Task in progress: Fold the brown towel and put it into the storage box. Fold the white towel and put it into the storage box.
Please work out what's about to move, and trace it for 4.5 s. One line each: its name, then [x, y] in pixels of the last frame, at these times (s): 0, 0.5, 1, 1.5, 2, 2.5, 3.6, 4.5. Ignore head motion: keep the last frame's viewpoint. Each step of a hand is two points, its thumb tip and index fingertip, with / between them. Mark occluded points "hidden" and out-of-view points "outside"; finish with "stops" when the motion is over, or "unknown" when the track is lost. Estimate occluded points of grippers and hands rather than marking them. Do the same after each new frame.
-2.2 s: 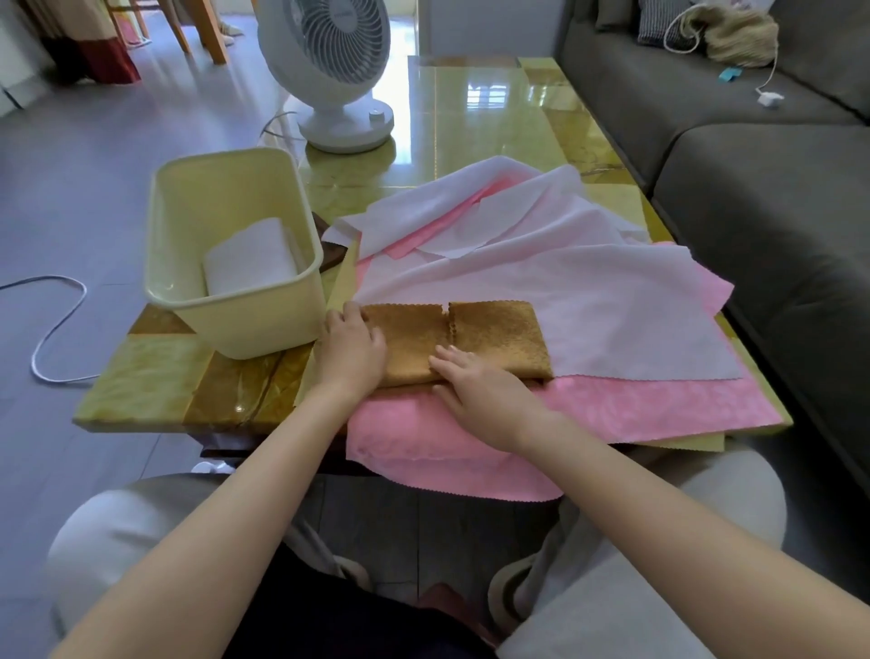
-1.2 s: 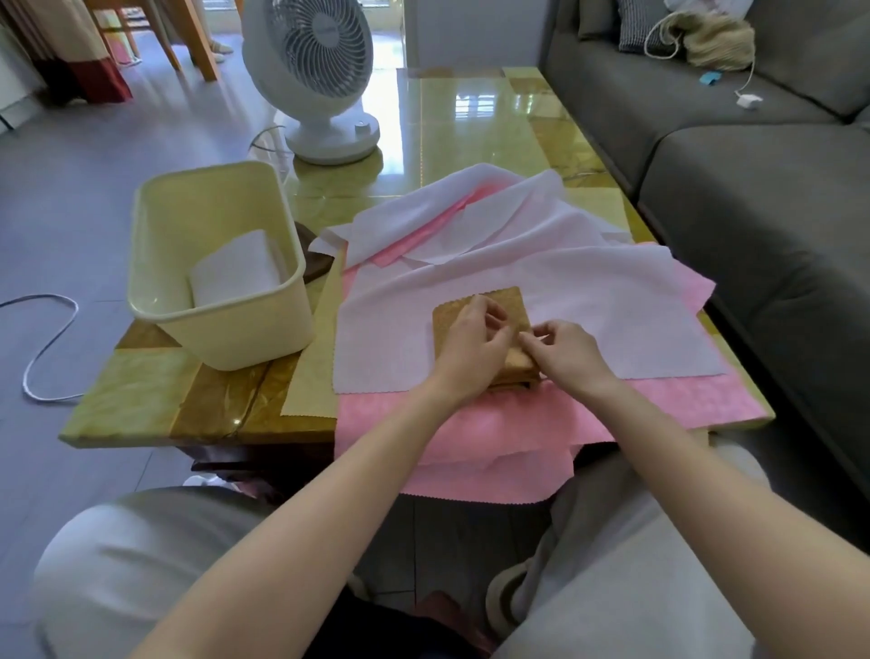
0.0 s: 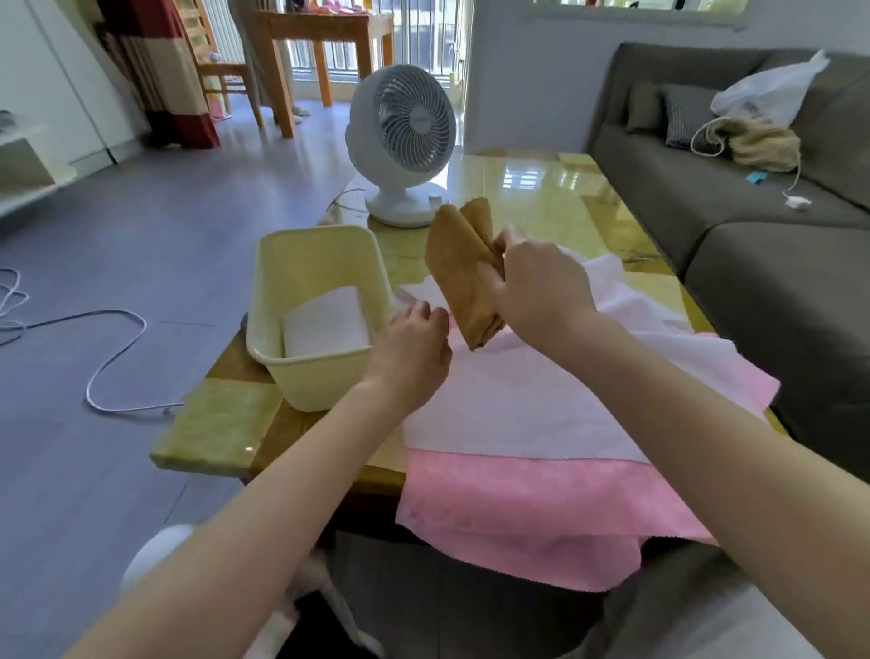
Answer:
brown towel: [464, 269] [315, 267] [325, 325] stops
white towel: [551, 374] [551, 374] [551, 374] [551, 374] [551, 374] [588, 371] [610, 433] [575, 409]
left hand: [439, 329]/[440, 320] [249, 309]/[246, 292] [256, 308]/[251, 294] [453, 377]/[463, 363] [485, 441]/[485, 418] [479, 439]/[485, 422] [516, 488]/[493, 503] [488, 329]/[475, 289]
right hand: [485, 251]/[495, 248] [338, 243]/[348, 244] [369, 313]/[360, 325] [468, 402]/[480, 373] [546, 450]/[549, 425] [557, 429]/[556, 430] [647, 484]/[643, 480] [635, 412]/[624, 411]

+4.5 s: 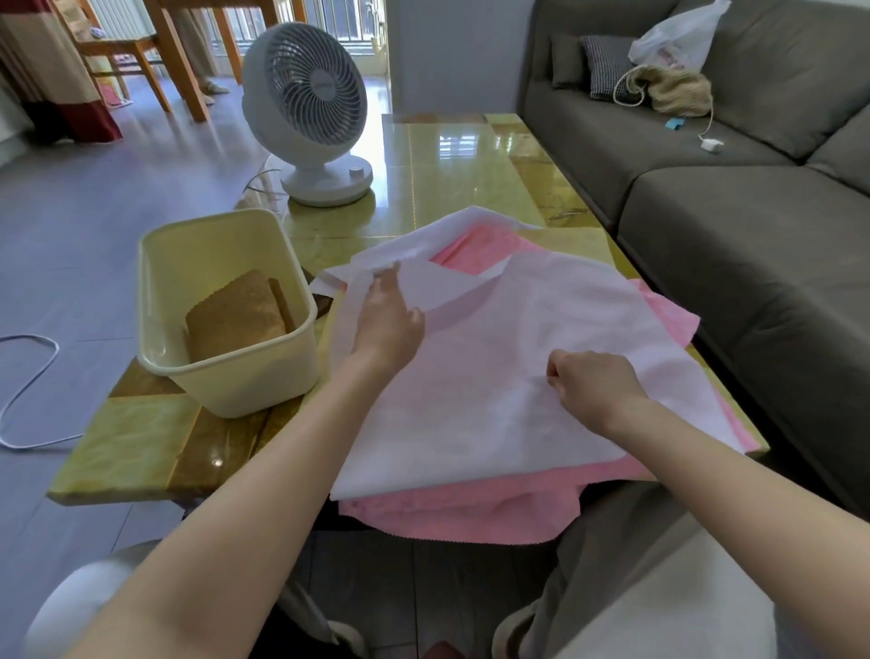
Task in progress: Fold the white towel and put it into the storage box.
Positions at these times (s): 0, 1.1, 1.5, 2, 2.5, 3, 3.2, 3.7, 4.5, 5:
white towel: [506, 374] [484, 315] [491, 313] [497, 319] [498, 385] [523, 395] [520, 392] [519, 398] [504, 393] [504, 386]
left hand: [411, 304]/[394, 263] [415, 276]/[419, 261] [472, 386]/[473, 359] [460, 362]/[459, 362] [475, 453]/[458, 454] [505, 334]/[499, 329] [493, 337]/[489, 320] [477, 327]/[469, 319] [529, 344]/[533, 338] [583, 402]/[566, 383]
right hand: [566, 367]/[557, 368] [527, 254]/[514, 239] [519, 380]/[519, 345] [569, 359]/[560, 359] [547, 433]/[573, 427] [612, 356]/[620, 317] [598, 341]/[609, 338] [615, 322]/[628, 319] [601, 349]/[609, 326] [633, 477]/[634, 437]

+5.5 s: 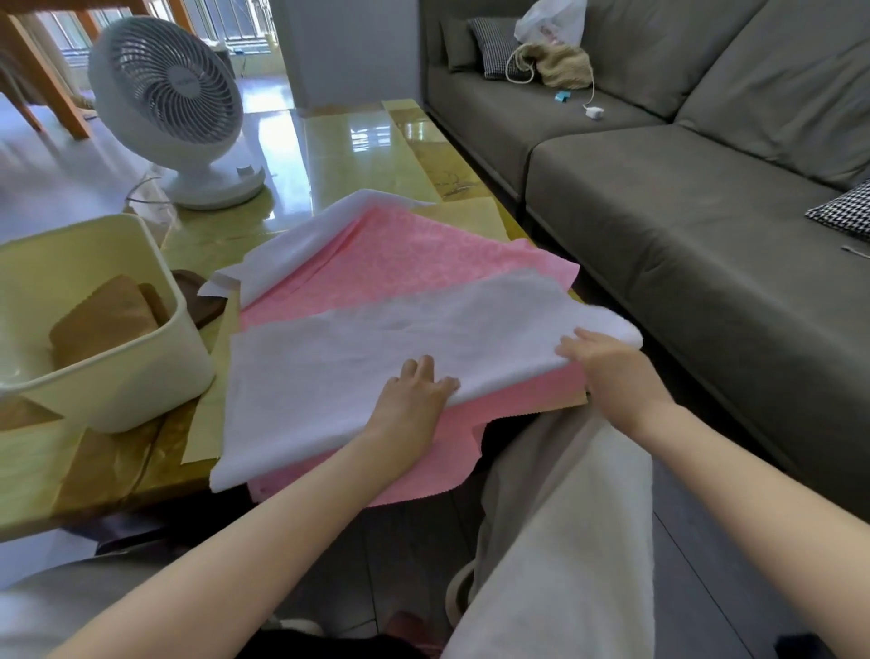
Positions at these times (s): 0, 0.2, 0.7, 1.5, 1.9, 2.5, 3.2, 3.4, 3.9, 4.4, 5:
white towel: [415, 360] [415, 369] [415, 377] [421, 384] [416, 375] [425, 364] [419, 367] [420, 368] [420, 378] [415, 360] [414, 359]
left hand: [408, 406]/[453, 370] [439, 425]/[461, 393] [279, 378]/[266, 359] [256, 365]/[241, 387] [234, 366]/[227, 369] [335, 383]/[336, 365] [405, 458]/[395, 413] [365, 476]/[374, 438] [351, 406]/[324, 403] [335, 349]/[338, 349] [333, 333]/[332, 336]
right hand: [604, 363]/[559, 342] [589, 396]/[558, 383] [410, 352]/[390, 334] [363, 321]/[374, 310] [346, 310]/[355, 306] [353, 376]/[344, 355] [460, 441]/[437, 420] [487, 414]/[461, 407] [463, 353]/[474, 346] [439, 307]/[444, 306] [429, 312]/[438, 309]

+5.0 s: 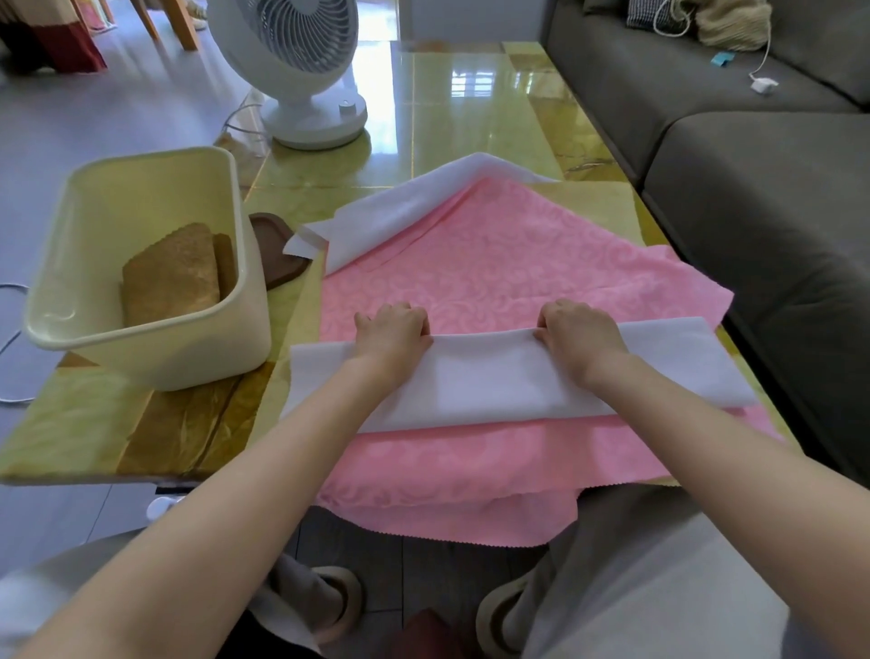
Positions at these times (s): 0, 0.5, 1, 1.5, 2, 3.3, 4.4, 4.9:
white towel: [510, 374] [509, 373] [522, 375] [523, 377] [523, 382] [568, 376] [582, 380] [574, 378]
left hand: [423, 326]/[421, 327] [421, 323]/[427, 324] [363, 378]/[363, 359] [324, 405]/[279, 391] [314, 400]/[294, 393] [418, 417]/[460, 364] [422, 415]/[461, 362] [415, 418]/[448, 374]
right hand: [538, 322]/[547, 318] [544, 325]/[529, 303] [412, 395]/[425, 350] [415, 394]/[416, 360] [432, 402]/[410, 375] [492, 370]/[482, 366] [529, 408]/[537, 382] [497, 375]/[512, 349]

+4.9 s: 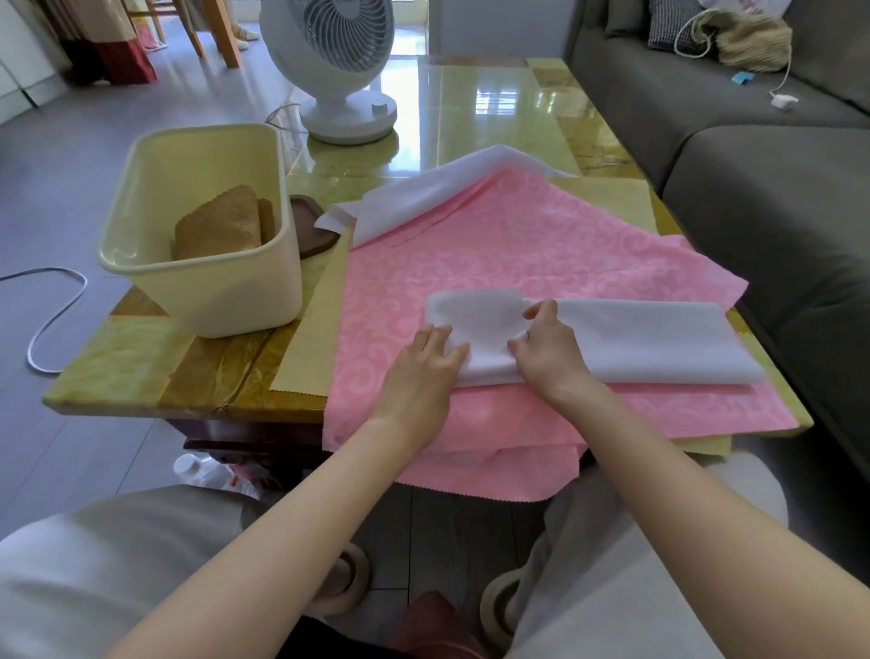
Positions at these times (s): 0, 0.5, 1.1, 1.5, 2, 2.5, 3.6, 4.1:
white towel: [587, 340] [588, 339] [476, 344] [472, 346] [453, 346] [455, 345] [409, 346] [405, 343]
left hand: [433, 373]/[467, 335] [444, 321]/[448, 306] [321, 344]/[321, 313] [348, 328]/[366, 301] [532, 359]/[518, 324] [531, 358]/[519, 328] [428, 306]/[413, 326] [420, 327]/[430, 309]
right hand: [513, 338]/[528, 316] [516, 336]/[530, 319] [398, 348]/[392, 321] [451, 348]/[454, 321] [592, 350]/[618, 334] [589, 334]/[595, 338] [494, 373]/[489, 360] [470, 355]/[456, 322]

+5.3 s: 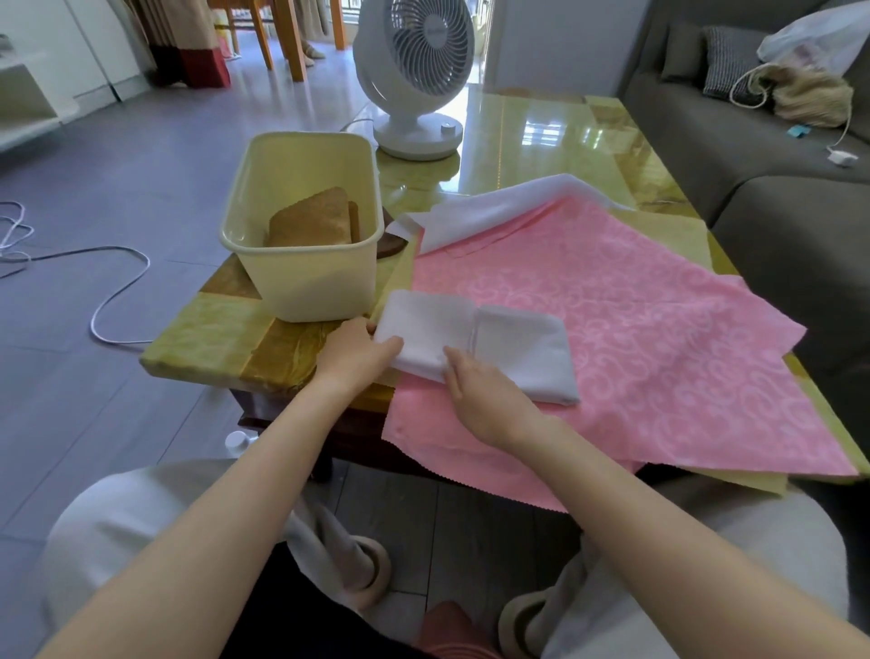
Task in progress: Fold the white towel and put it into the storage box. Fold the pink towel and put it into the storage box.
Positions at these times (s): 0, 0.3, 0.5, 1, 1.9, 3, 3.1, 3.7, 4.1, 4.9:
white towel: [476, 347] [511, 331] [535, 333] [529, 344] [373, 104] [310, 221] stops
pink patterned towel: [591, 340] [591, 340] [591, 340] [591, 340] [591, 340] [591, 340] [591, 340] [591, 340] [582, 337] [582, 305]
left hand: [403, 335]/[386, 337] [494, 279]/[522, 299] [559, 332]/[574, 358] [492, 354]/[485, 321] [292, 151]/[297, 142] [380, 227]/[390, 212] [440, 285]/[453, 276] [509, 389]/[518, 375] [520, 435]/[540, 399] [496, 241]/[502, 253]
right hand: [455, 369]/[446, 361] [533, 284]/[499, 308] [575, 334]/[576, 340] [564, 329]/[563, 359] [404, 78]/[413, 83] [454, 261]/[453, 249] [498, 316]/[499, 303] [559, 453]/[577, 423] [621, 429]/[609, 405] [699, 255]/[700, 264]

